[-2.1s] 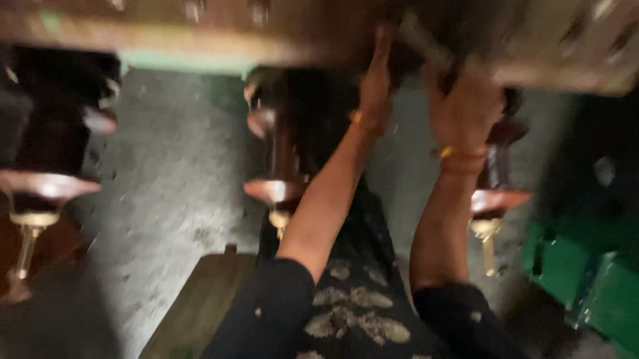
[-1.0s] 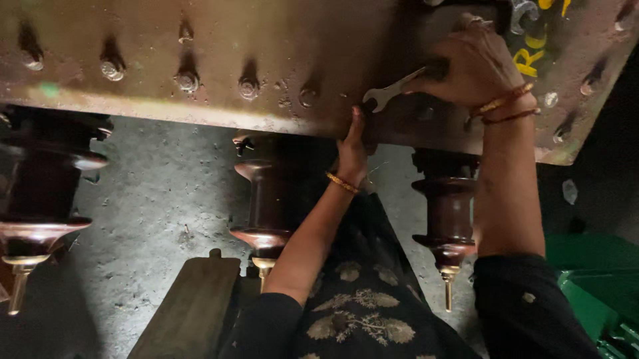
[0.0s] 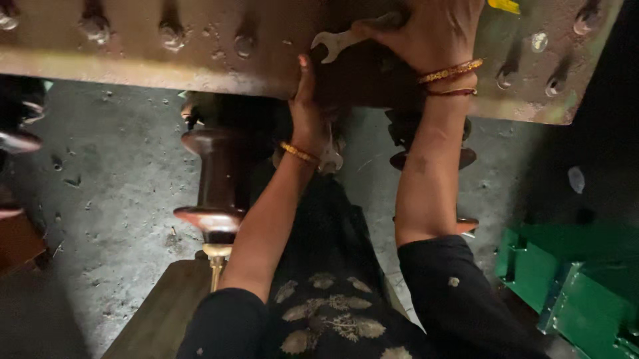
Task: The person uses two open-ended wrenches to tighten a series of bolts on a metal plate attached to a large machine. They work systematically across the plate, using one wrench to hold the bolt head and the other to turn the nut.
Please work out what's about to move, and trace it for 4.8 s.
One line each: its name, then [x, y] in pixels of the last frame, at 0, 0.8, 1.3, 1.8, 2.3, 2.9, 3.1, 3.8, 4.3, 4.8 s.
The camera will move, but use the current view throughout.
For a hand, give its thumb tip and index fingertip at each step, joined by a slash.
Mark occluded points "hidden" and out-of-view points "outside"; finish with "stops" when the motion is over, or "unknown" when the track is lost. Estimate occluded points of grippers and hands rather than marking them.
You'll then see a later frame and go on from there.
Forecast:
long silver open-ended wrench: [389, 21] [396, 51] [391, 68] [378, 62] [434, 36] [444, 48] [434, 34] [424, 100] [327, 96] [425, 15]
silver open-ended wrench: [329, 135] [334, 133] [337, 141] [318, 131] [334, 131] [355, 125] [362, 126] [368, 133] stops
left hand: [304, 59]/[323, 54] [312, 54]/[324, 53] [322, 62]/[330, 60] [327, 117]/[324, 104] [346, 110]/[351, 106] [360, 98]/[367, 96] [365, 81]/[370, 85] [359, 76]/[369, 76] [363, 98]/[373, 88] [352, 98]/[362, 96]
right hand: [363, 31]/[393, 4] [367, 50]/[409, 55] [371, 63]/[410, 71] [370, 64]/[401, 70] [449, 29]/[462, 42] [454, 28]/[478, 41] [437, 22]/[469, 17] [430, 126]/[437, 106] [275, 135]/[276, 133] outside

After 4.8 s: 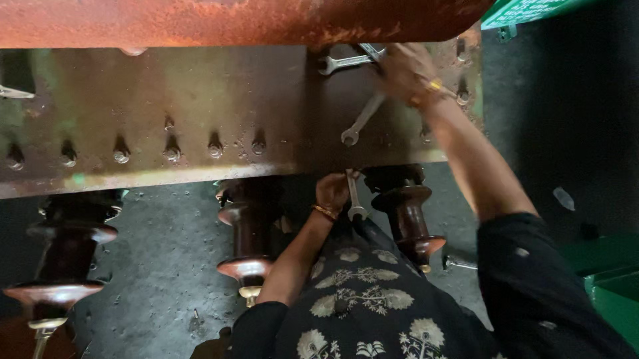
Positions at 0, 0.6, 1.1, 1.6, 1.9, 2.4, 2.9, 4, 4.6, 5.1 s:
long silver open-ended wrench: [373, 104] [330, 178] [376, 102] [344, 181] [307, 141] [388, 110] [385, 163] [401, 158] [394, 159] [393, 164]
silver open-ended wrench: [353, 191] [350, 186] [353, 190] [351, 189] [350, 188] [348, 188] [346, 190] [344, 196] [344, 204] [345, 206]
left hand: [338, 165]/[345, 162] [321, 169]/[336, 155] [324, 157]/[345, 146] [319, 162]/[343, 155] [319, 155]/[342, 146] [317, 148]/[344, 144] [316, 152]/[340, 145] [322, 153]/[337, 152] [320, 161]/[351, 171] [323, 163]/[352, 166]
right hand: [367, 74]/[373, 66] [303, 221]/[294, 214] [381, 84]/[376, 73] [334, 223]/[320, 215] [254, 157]/[259, 154] [382, 95]/[400, 95] [382, 173]/[391, 174] [404, 162]/[411, 176] [398, 160]/[419, 174] [396, 167]/[412, 181]

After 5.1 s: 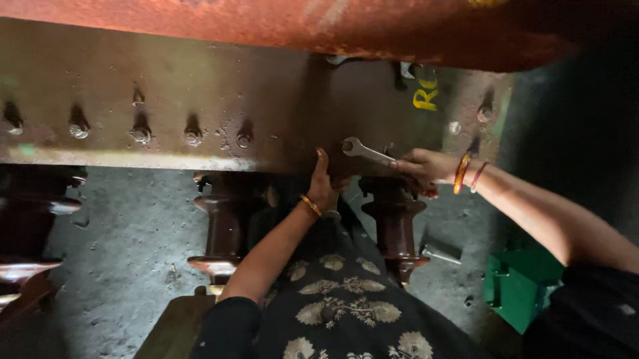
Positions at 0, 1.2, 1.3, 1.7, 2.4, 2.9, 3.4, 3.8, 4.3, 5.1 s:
long silver open-ended wrench: [391, 163] [407, 157] [409, 155] [403, 146] [394, 144] [403, 125] [399, 149] [394, 164] [393, 136] [389, 122]
silver open-ended wrench: [334, 197] [340, 188] [338, 191] [339, 199] [336, 193] [339, 179] [352, 165] [345, 182] [332, 196] [325, 181]
left hand: [318, 149]/[348, 156] [324, 137]/[351, 150] [325, 138]/[350, 155] [324, 148]/[352, 158] [319, 144]/[347, 154] [322, 123]/[348, 130] [338, 114]/[354, 116] [332, 133]/[349, 138] [318, 149]/[341, 155] [309, 129]/[329, 123]
right hand: [394, 166]/[408, 183] [414, 163]/[418, 182] [415, 156]/[430, 177] [405, 149]/[437, 162] [392, 142]/[403, 143] [385, 129]/[418, 134] [390, 149]/[409, 163] [401, 160]/[410, 178] [392, 133]/[416, 133] [394, 107]/[402, 125]

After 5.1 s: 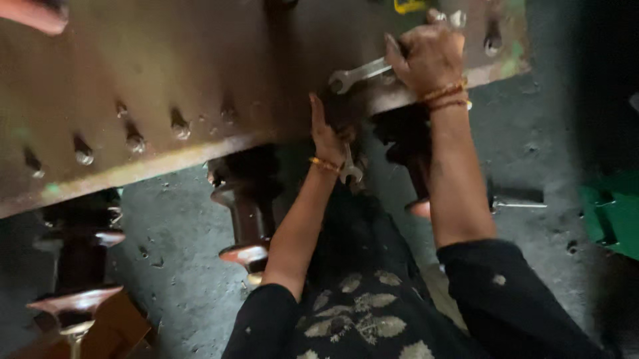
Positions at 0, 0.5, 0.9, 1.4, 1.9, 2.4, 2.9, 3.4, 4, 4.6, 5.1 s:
long silver open-ended wrench: [391, 61] [404, 79] [406, 106] [418, 80] [408, 76] [405, 60] [417, 20] [412, 53] [540, 95] [557, 240] [599, 169]
silver open-ended wrench: [347, 153] [357, 140] [369, 148] [364, 164] [362, 165] [359, 156] [360, 136] [362, 136] [339, 165] [327, 132] [336, 125]
left hand: [311, 102]/[333, 92] [321, 85]/[334, 72] [341, 91]/[355, 77] [331, 116]/[363, 118] [327, 121]/[360, 125] [318, 99]/[345, 106] [322, 75]/[332, 63] [330, 80]/[347, 76] [342, 125]/[348, 128] [321, 99]/[327, 98] [335, 96]/[344, 99]
right hand: [390, 40]/[408, 58] [407, 61]/[424, 80] [401, 110]/[422, 124] [412, 92]/[445, 76] [399, 85]/[422, 72] [403, 34]/[422, 50] outside/[429, 5] [407, 32]/[418, 45] [543, 69]/[560, 93] [569, 233]/[568, 242] [610, 164]/[613, 170]

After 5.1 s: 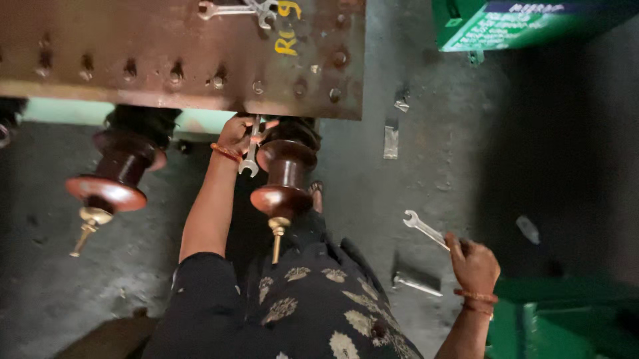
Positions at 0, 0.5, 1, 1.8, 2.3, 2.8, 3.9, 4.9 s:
long silver open-ended wrench: [444, 241] [426, 114] [363, 44] [273, 55] [272, 54] [269, 57] [307, 128] [303, 63]
silver open-ended wrench: [253, 143] [274, 156] [271, 167] [299, 160] [307, 154] [312, 143] hidden [321, 145]
left hand: [259, 120]/[265, 124] [269, 135]/[273, 130] [221, 143]/[248, 127] [247, 106]/[261, 109] [257, 104]/[265, 100] [263, 111]/[269, 104] [254, 134]/[277, 114] [272, 119]/[280, 119]
right hand: [449, 236]/[456, 246] [428, 107]/[442, 115] [357, 35]/[374, 29] [274, 61]/[274, 41] [273, 52]/[269, 32] [269, 58]/[263, 40] [341, 165]/[333, 160] [310, 49]/[304, 40]

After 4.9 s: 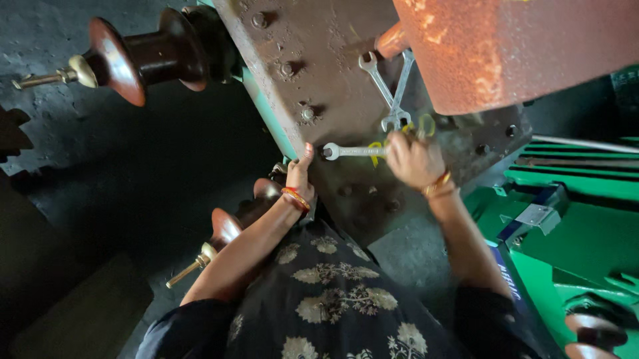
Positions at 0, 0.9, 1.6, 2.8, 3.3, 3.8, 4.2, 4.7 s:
long silver open-ended wrench: [371, 152] [295, 134] [311, 119] [329, 191] [295, 178] [374, 171] [366, 173] [312, 186]
left hand: [307, 146]/[312, 149] [293, 151]/[313, 147] [328, 150]/[323, 145] [275, 144]/[296, 137] [304, 166]/[296, 146] [315, 150]/[315, 150] [331, 156]/[324, 148] [319, 145]/[316, 141]
right hand: [386, 152]/[391, 142] [241, 121]/[253, 115] [275, 76]/[291, 79] [324, 199]/[318, 212] [286, 175]/[278, 182] [381, 178]/[385, 191] [372, 177]/[384, 193] [305, 185]/[292, 194]

